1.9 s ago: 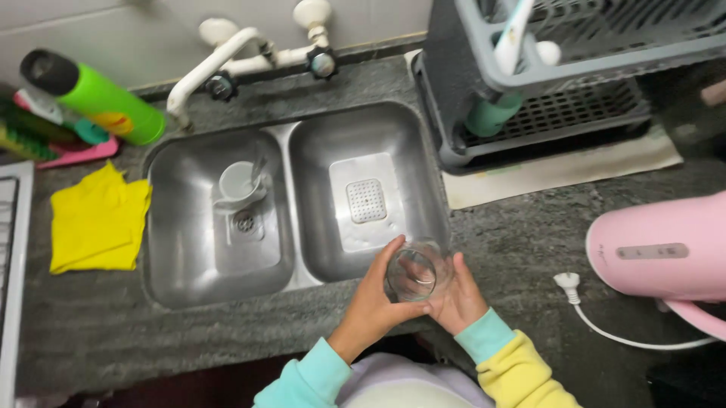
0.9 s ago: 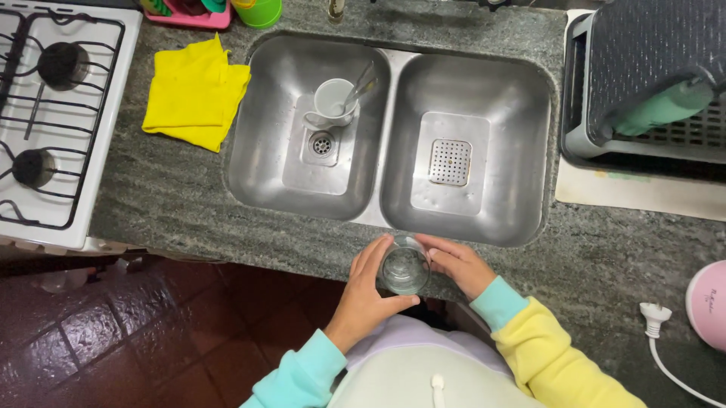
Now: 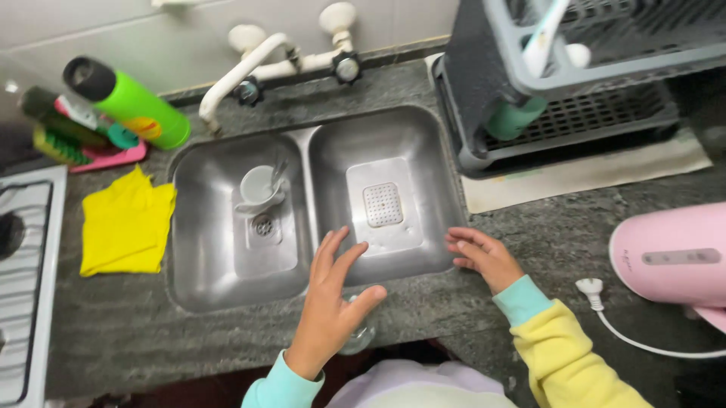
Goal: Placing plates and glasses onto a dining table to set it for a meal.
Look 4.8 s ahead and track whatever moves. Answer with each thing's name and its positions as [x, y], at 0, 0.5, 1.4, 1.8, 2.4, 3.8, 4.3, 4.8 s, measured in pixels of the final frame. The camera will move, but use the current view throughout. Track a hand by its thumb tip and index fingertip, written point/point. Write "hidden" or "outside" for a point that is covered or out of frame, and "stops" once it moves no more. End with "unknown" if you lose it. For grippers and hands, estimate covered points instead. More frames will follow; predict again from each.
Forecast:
clear rounded stemless glass: hidden hidden hidden [631, 128] [519, 255] [430, 315] [420, 326] [420, 326]
left hand: [384, 294]/[362, 245] [565, 229]/[557, 196] [557, 234]/[553, 209] [563, 221]/[558, 163] [511, 303]/[535, 219] [421, 352]/[450, 280] [492, 304]/[499, 222] [568, 238]/[583, 183]
right hand: [463, 245]/[453, 232] [578, 146]/[589, 132] [558, 83]/[580, 61] [593, 149]/[657, 138] [549, 258]/[499, 238] [453, 301]/[445, 286] [541, 199]/[539, 188] [635, 101]/[643, 88]

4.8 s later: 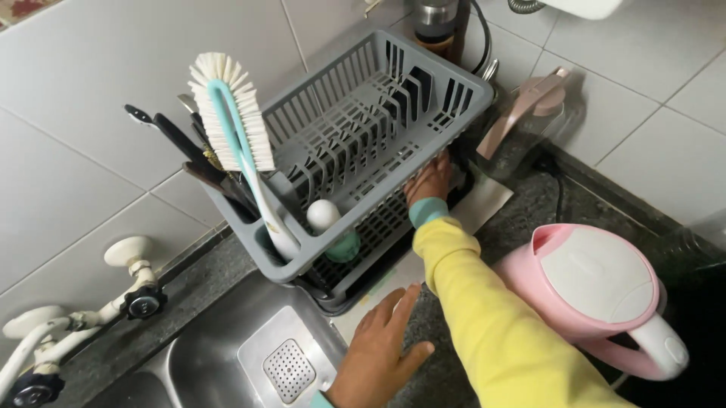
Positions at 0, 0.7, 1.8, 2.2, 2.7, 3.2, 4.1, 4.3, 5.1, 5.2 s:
clear rounded stemless glass: hidden [430, 202] outside outside outside hidden hidden hidden hidden hidden
left hand: [429, 350]/[412, 284] [406, 367]/[385, 291] outside outside outside unknown
right hand: [437, 160]/[438, 146] [414, 213]/[452, 197] outside/[388, 404] outside outside outside unknown

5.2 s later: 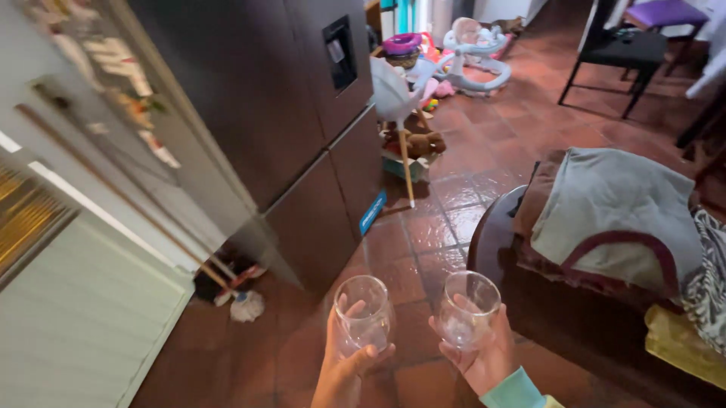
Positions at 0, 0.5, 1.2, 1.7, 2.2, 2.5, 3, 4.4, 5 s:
clear rounded stemless glass: [466, 309] [453, 160] [516, 85] [582, 51] [654, 9] outside outside outside outside
clear rounded stemless glass: [363, 314] [382, 172] [465, 94] [535, 58] [607, 17] [640, 3] outside outside outside
left hand: [372, 351]/[344, 295] [383, 188]/[369, 170] [457, 102]/[458, 92] [525, 65]/[533, 58] [598, 21]/[602, 19] [633, 5]/[635, 8] outside outside outside
right hand: [503, 307]/[456, 298] [480, 179]/[453, 176] [543, 113]/[522, 108] [600, 81]/[584, 78] [671, 37]/[651, 38] [699, 27]/[680, 28] outside outside outside

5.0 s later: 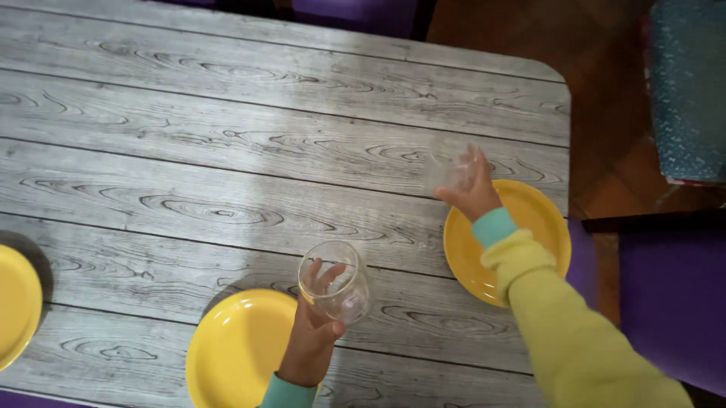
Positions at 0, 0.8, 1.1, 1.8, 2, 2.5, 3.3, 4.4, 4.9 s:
clear rounded stemless glass: [450, 165] [461, 154] [465, 150] [465, 150] [465, 150] hidden hidden hidden hidden
clear rounded stemless glass: [335, 282] [213, 257] [212, 265] [227, 272] [227, 272] hidden hidden hidden hidden
left hand: [338, 324]/[321, 261] [248, 274]/[192, 246] [244, 280]/[185, 259] [472, 355]/[432, 298] outside/[629, 407] outside outside outside outside

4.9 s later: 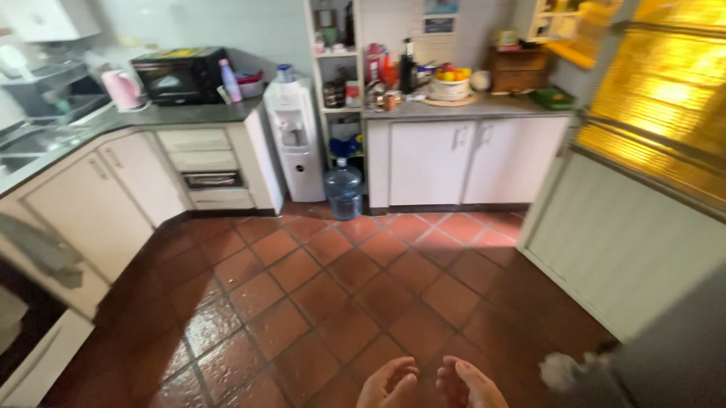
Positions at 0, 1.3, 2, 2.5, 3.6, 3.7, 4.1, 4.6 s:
clear straight glass tumbler: hidden [71, 129] [71, 129] [71, 129] [73, 130] [70, 129] [67, 131] [117, 146]
left hand: [412, 375]/[411, 359] [230, 189]/[230, 194] [169, 157]/[167, 161] [117, 141]/[118, 143] [79, 126]/[63, 137] [77, 124]/[60, 137] [83, 131]/[60, 143] [129, 140]/[113, 159]
right hand: [461, 364]/[450, 362] [261, 195]/[257, 202] [191, 156]/[188, 162] [144, 147]/[141, 153] [94, 135]/[82, 139] [92, 133]/[81, 139] [83, 131]/[69, 140] [127, 144]/[112, 157]

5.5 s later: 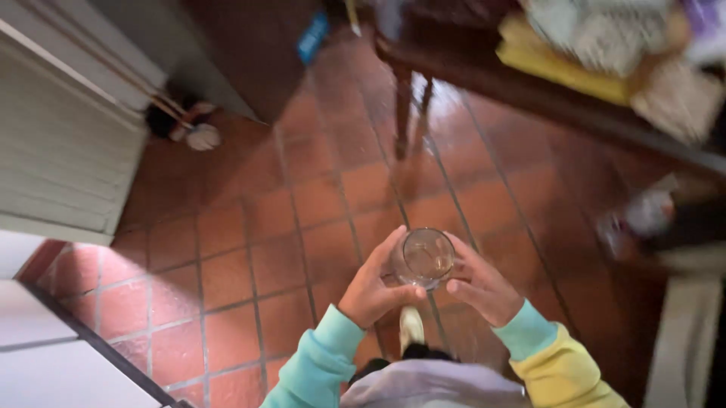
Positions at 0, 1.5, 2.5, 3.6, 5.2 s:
clear straight glass tumbler: [422, 258] outside outside outside outside
left hand: [420, 293]/[404, 228] outside outside outside outside
right hand: [447, 286]/[439, 237] outside outside outside outside

